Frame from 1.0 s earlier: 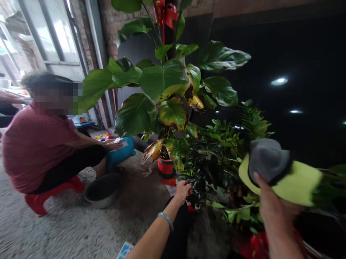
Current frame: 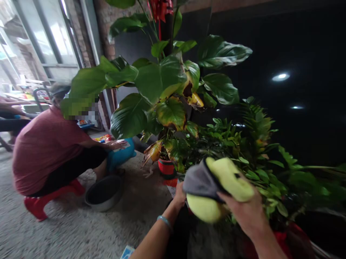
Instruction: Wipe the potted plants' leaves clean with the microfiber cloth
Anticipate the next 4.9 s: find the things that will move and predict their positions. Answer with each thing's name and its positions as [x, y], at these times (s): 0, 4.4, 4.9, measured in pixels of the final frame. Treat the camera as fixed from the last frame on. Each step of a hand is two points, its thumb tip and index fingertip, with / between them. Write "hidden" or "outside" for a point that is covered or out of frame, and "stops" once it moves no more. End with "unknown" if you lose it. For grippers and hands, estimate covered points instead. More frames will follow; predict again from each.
yellow and gray microfiber cloth: [214, 186] [201, 212] [206, 190]
right hand: [215, 189]/[218, 175] [204, 214]/[205, 201] [208, 194]/[213, 183]

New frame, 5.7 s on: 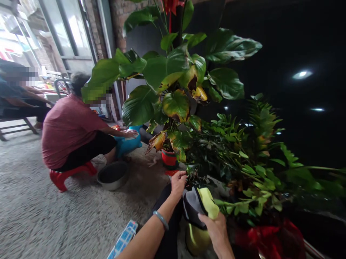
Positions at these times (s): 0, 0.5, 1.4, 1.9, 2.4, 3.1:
yellow and gray microfiber cloth: [200, 210] [203, 177] [187, 160] [203, 175] [204, 178] [200, 137]
left hand: [188, 175]/[187, 174] [213, 186]/[210, 179] [193, 158]/[185, 157] [204, 178]/[203, 171] [203, 183]/[201, 175] [204, 151]/[200, 143]
right hand: [202, 212]/[203, 208] [203, 185]/[207, 175] [225, 172]/[227, 176] [215, 186]/[216, 192] [215, 186]/[216, 191] [218, 186]/[216, 190]

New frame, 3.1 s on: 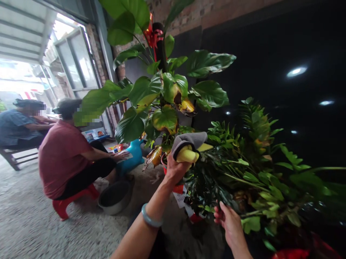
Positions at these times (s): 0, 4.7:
yellow and gray microfiber cloth: [190, 148] [186, 186]
left hand: [196, 163]/[191, 154] [188, 186]/[180, 177]

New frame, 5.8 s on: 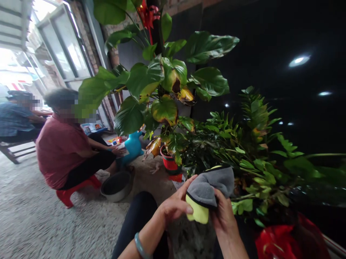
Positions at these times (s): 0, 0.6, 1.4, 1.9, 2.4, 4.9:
yellow and gray microfiber cloth: [208, 193] [185, 178] [185, 150] [193, 164] [196, 182] [188, 152]
left hand: [193, 210]/[199, 176] [183, 178]/[181, 168] [182, 154]/[182, 150] [186, 164]/[189, 159] [188, 178]/[195, 169] [184, 155]/[189, 155]
right hand: [209, 187]/[212, 187] [230, 168]/[235, 172] [216, 185]/[216, 189] unknown

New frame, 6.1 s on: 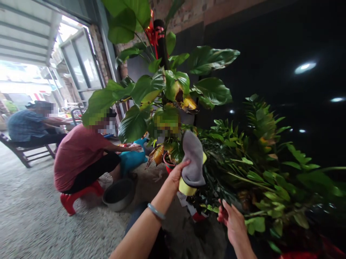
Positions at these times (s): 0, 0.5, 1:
yellow and gray microfiber cloth: [192, 163] [188, 156] [189, 162]
left hand: [189, 166]/[194, 166] [185, 161]/[190, 160] [184, 164]/[188, 160]

